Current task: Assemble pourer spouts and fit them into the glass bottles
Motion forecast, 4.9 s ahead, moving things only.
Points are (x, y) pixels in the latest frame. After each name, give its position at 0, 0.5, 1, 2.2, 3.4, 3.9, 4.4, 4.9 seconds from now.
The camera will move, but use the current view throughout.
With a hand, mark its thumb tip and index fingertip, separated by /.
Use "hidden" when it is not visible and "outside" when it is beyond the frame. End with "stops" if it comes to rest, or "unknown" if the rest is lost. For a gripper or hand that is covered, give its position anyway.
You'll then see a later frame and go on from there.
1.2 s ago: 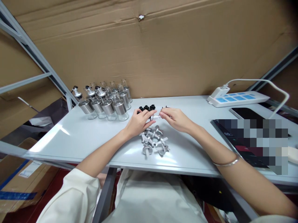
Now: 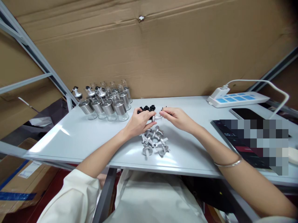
silver pourer spout: (156, 118) (149, 117) (150, 119) (151, 120) (154, 120) (156, 119) (157, 122) (155, 117)
small black spout cap: (162, 116) (164, 112) hidden (182, 123) (179, 124) hidden hidden hidden
left hand: (156, 123)/(155, 115) (146, 118)/(150, 115) (147, 119)/(151, 114) (150, 122)/(153, 117) (154, 124)/(154, 117) (154, 125)/(154, 118) (152, 124)/(152, 121) (151, 114)/(149, 119)
right hand: (160, 112)/(169, 119) (164, 110)/(168, 115) (180, 109)/(177, 113) (190, 126)/(181, 124) (178, 125)/(176, 120) (157, 119)/(157, 122) (157, 123)/(159, 128) (155, 119)/(157, 122)

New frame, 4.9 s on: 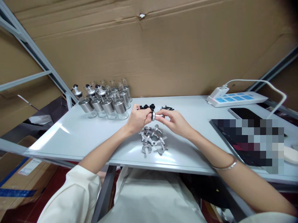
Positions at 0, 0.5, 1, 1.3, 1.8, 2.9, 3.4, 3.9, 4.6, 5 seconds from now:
silver pourer spout: (154, 116) (154, 114) (156, 114) (168, 105) (170, 103) (168, 133) (165, 132) hidden hidden hidden
black round stopper: (151, 116) (151, 114) (153, 114) (141, 106) (143, 118) (146, 118) (146, 118) (146, 118) hidden hidden
left hand: (151, 112)/(149, 118) (153, 109)/(148, 119) (153, 112)/(152, 116) (142, 108)/(144, 104) (141, 118)/(145, 117) (145, 117)/(148, 116) (145, 114)/(149, 114) (152, 117)/(158, 125) (105, 92)/(97, 90) (106, 92)/(104, 91)
right hand: (155, 117)/(156, 121) (157, 116)/(158, 117) (158, 111)/(161, 117) (168, 104)/(170, 109) (171, 101)/(176, 108) (167, 132)/(172, 134) (169, 130)/(166, 129) (167, 129)/(165, 129) (168, 122)/(166, 122) (168, 119)/(166, 122)

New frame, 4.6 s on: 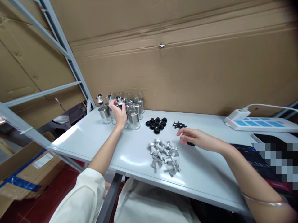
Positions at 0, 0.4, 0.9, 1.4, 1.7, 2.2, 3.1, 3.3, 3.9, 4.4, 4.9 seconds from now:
silver pourer spout: (120, 102) (121, 103) (121, 101) (121, 103) (156, 126) (164, 138) (170, 144) (173, 150) (163, 136) (156, 128) (157, 129)
black round stopper: (121, 107) (121, 107) (121, 105) (122, 107) (154, 129) (161, 141) (167, 148) (168, 153) (159, 139) (152, 131) (153, 131)
black spout lever: (117, 97) (117, 98) (118, 97) (117, 99) (159, 122) (170, 133) (176, 139) (182, 137) (184, 121) (189, 132) (188, 130)
small black spout cap: (120, 97) (120, 96) (120, 96) (120, 98) (135, 108) (168, 129) (175, 139) (177, 141) (165, 130) hidden hidden
left hand: (123, 103)/(117, 100) (124, 102)/(122, 101) (124, 101)/(121, 99) (126, 105)/(123, 101) (160, 133)/(157, 129) (172, 149)/(163, 140) (178, 153)/(166, 147) (178, 157)/(168, 150) (166, 141)/(162, 137) (160, 131)/(155, 128) (161, 133)/(156, 129)
right hand: (181, 138)/(178, 138) (182, 135)/(179, 138) (179, 135)/(178, 138) (178, 133)/(178, 136) (174, 131)/(173, 125) (168, 143)/(166, 128) (176, 143)/(167, 134) (185, 139)/(173, 137) (188, 120)/(184, 123) (192, 130)/(193, 132) (192, 122)/(190, 128)

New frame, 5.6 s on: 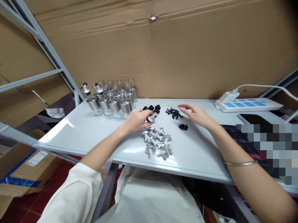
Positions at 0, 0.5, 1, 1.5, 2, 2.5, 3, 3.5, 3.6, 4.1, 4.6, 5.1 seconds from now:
silver pourer spout: (152, 118) (156, 121) (158, 123) (159, 121) (159, 121) (159, 122) (153, 116) (153, 117) (153, 117) (153, 117) (154, 119) (158, 119)
black round stopper: (149, 120) (152, 123) hidden hidden hidden hidden hidden hidden hidden hidden (149, 120) (154, 120)
small black spout cap: (156, 114) (160, 115) (164, 120) (165, 120) (165, 120) (167, 120) (179, 108) (189, 125) (189, 126) (187, 127) (186, 127) hidden
left hand: (154, 122)/(151, 117) (158, 129)/(156, 120) (158, 128)/(160, 120) (156, 124)/(160, 119) (154, 124)/(160, 120) (154, 124)/(159, 120) (149, 118)/(154, 115) (150, 119)/(154, 115) (150, 119)/(154, 115) (150, 120)/(154, 116) (151, 121)/(155, 118) (156, 124)/(158, 117)
right hand: (180, 109)/(177, 108) (164, 115)/(160, 115) (164, 117)/(165, 120) (165, 116)/(168, 123) (164, 116)/(171, 124) (167, 114)/(174, 125) (181, 110)/(179, 111) (192, 125)/(188, 126) (194, 128)/(188, 127) (190, 132)/(183, 126) (189, 132)/(182, 126) (162, 123)/(159, 118)

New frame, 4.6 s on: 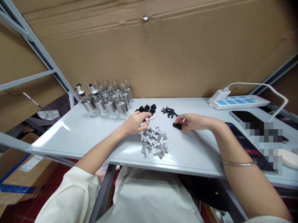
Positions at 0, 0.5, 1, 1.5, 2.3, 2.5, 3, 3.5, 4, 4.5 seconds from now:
silver pourer spout: (149, 118) (154, 119) (155, 119) (155, 119) (155, 117) (156, 117) (155, 116) (177, 99) (181, 96) (179, 98)
black round stopper: (144, 120) (149, 120) (150, 118) (150, 119) (153, 117) (153, 117) (153, 115) (153, 98) (156, 116) (152, 116)
left hand: (146, 121)/(151, 117) (151, 124)/(153, 116) (153, 124)/(152, 117) (151, 122)/(151, 118) (153, 115)/(148, 122) (154, 114)/(151, 123) (150, 117)/(149, 119) (152, 105)/(153, 102) (154, 113)/(158, 118) (146, 121)/(160, 113)
right hand: (184, 130)/(177, 125) (157, 123)/(154, 117) (159, 119)/(157, 120) (156, 120)/(158, 125) (158, 118)/(158, 118) (161, 117)/(159, 117) (159, 115)/(158, 117) (180, 95)/(180, 108) (186, 93)/(184, 104) (184, 95)/(182, 106)

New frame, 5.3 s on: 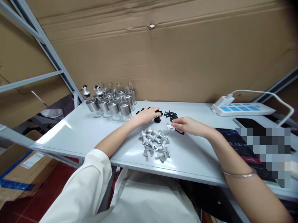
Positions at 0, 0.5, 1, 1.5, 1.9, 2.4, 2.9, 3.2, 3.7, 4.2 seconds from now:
silver pourer spout: (170, 127) (167, 134) (163, 136) stops
left hand: (151, 116)/(160, 119) (161, 124)/(159, 109) (161, 118)/(162, 113) (162, 120)/(165, 115) (160, 117)/(162, 116) (157, 109)/(152, 105) (158, 110)/(156, 108) (154, 105)/(156, 106) (148, 101)/(151, 105) (143, 99)/(148, 104)
right hand: (170, 125)/(176, 131) (169, 134)/(169, 135) (166, 136)/(165, 139) (165, 132)/(164, 134) (166, 131)/(164, 133) (167, 130)/(164, 131) stops

